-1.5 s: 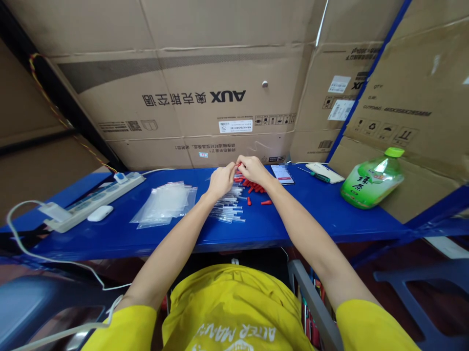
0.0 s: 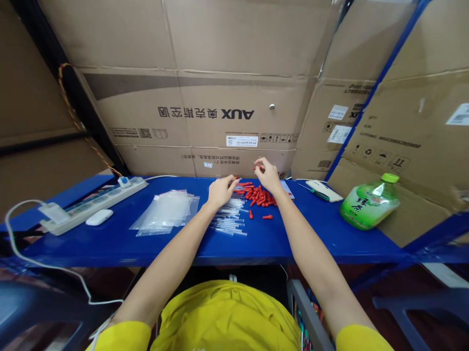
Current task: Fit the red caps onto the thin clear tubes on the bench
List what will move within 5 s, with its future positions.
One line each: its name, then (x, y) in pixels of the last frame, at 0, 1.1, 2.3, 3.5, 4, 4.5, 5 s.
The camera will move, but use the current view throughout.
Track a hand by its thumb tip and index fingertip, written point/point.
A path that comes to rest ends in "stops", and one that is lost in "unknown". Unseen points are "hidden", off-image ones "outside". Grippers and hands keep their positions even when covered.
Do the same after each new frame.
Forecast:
left hand: (237, 180)/(234, 186) (230, 186)/(234, 187) (238, 174)/(239, 178) (236, 175)/(235, 179) (232, 183)/(231, 185) (234, 183)/(237, 183) (235, 181)/(234, 188)
right hand: (256, 169)/(254, 167) (266, 177)/(261, 181) (237, 177)/(240, 171) (245, 171)/(247, 171) (247, 185)/(245, 185) (241, 180)/(238, 178) (237, 181)/(235, 178)

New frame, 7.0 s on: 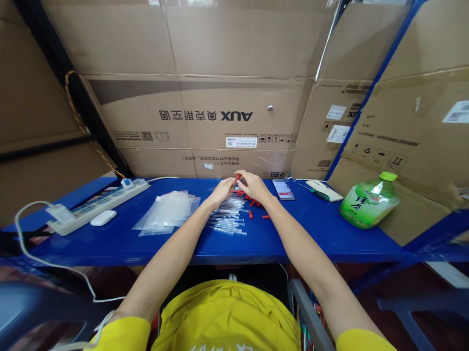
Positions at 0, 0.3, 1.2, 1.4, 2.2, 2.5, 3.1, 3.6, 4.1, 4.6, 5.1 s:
clear tube with red cap: (238, 177) (238, 179) (239, 178) (239, 177) (224, 170) (231, 176) (221, 186) stops
thin pale stick: hidden hidden hidden hidden (235, 174) (240, 174) hidden hidden hidden (246, 173) (249, 173)
left hand: (238, 178)/(233, 186) (236, 179)/(232, 188) (237, 177)/(233, 187) (237, 179)/(235, 187) (232, 172)/(227, 169) (233, 178)/(234, 178) (239, 183)/(242, 187) (237, 183)/(243, 184) (237, 183)/(240, 186) (239, 184)/(243, 188) (237, 183)/(245, 181)
right hand: (237, 183)/(234, 175) (237, 185)/(235, 177) (239, 182)/(237, 181) (238, 183)/(237, 173) (237, 173)/(242, 184) (242, 170)/(248, 181) (242, 173)/(243, 186) (238, 175)/(238, 183) (240, 174)/(237, 184) (242, 172)/(241, 186) (238, 174)/(237, 185)

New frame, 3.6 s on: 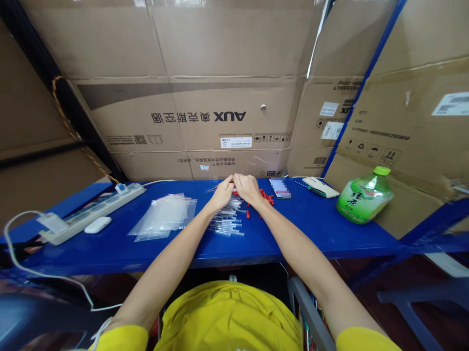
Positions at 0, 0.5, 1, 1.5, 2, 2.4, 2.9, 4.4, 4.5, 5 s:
right hand: (234, 175)/(234, 183) (236, 174)/(233, 185) (238, 172)/(238, 186) (234, 174)/(234, 186) (246, 167)/(248, 181) (242, 167)/(249, 182) (237, 171)/(236, 185) (234, 173)/(234, 183) (234, 172)/(234, 183) (241, 167)/(246, 182)

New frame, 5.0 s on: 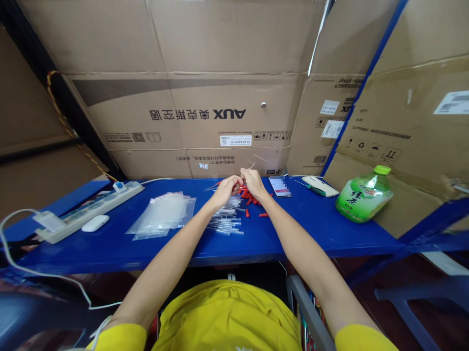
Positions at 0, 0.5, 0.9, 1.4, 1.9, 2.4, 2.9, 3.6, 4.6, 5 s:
left hand: (238, 181)/(241, 185) (238, 183)/(236, 186) (236, 181)/(234, 185) (238, 181)/(241, 185) (238, 182)/(238, 185) (234, 182)/(234, 186) (237, 179)/(238, 184) (240, 178)/(239, 190) (214, 176)/(215, 175) (216, 177)/(214, 181)
right hand: (241, 166)/(246, 181) (235, 171)/(238, 185) (232, 170)/(233, 184) (241, 166)/(246, 180) (240, 166)/(247, 180) (236, 168)/(238, 182) (240, 165)/(243, 180) (241, 165)/(248, 177) (228, 187)/(230, 183) (231, 194)/(230, 192)

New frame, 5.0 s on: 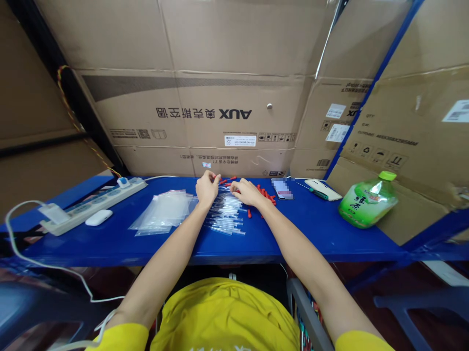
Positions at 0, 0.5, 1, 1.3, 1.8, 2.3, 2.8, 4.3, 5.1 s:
clear tube with red cap: (218, 178) (233, 178) (232, 178) (232, 178) (232, 178) hidden hidden hidden hidden
clear tube with red cap: hidden hidden hidden hidden hidden (231, 171) (223, 173) (219, 184) (223, 182)
thin pale stick: hidden hidden hidden hidden hidden hidden (237, 172) (253, 170) (248, 171)
left hand: (218, 176)/(217, 180) (234, 180)/(232, 186) (229, 191)/(232, 189) (228, 191)/(230, 192) (228, 189)/(230, 188) (233, 176)/(231, 170) (232, 173)/(226, 174) (242, 183)/(243, 186) (242, 186)/(241, 190)
right hand: (234, 193)/(232, 192) (234, 186)/(236, 183) (260, 175)/(260, 173) (259, 181)/(257, 181) (258, 180)/(259, 184) (235, 179)/(237, 169) (241, 167)/(244, 181) (246, 165)/(250, 181) (239, 171)/(241, 186)

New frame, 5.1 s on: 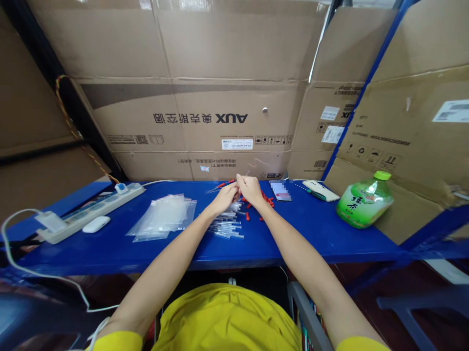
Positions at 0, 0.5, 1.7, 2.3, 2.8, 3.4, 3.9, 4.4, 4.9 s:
thin pale stick: (245, 175) hidden (256, 171) (256, 172) (249, 174) (246, 175) (248, 174) (245, 175) (242, 175)
left hand: (240, 189)/(238, 194) (232, 186)/(235, 189) (242, 184)/(239, 193) (239, 184)/(239, 191) (239, 187)/(242, 191) (237, 187)/(237, 190) (236, 183)/(240, 184) (233, 187)/(236, 191) (232, 186)/(232, 189)
right hand: (237, 175)/(238, 190) (234, 173)/(235, 188) (247, 165)/(251, 180) (250, 168)/(245, 183) (240, 172)/(242, 188) (240, 170)/(240, 188) (240, 169)/(244, 185) (236, 173)/(239, 189) (236, 170)/(239, 186)

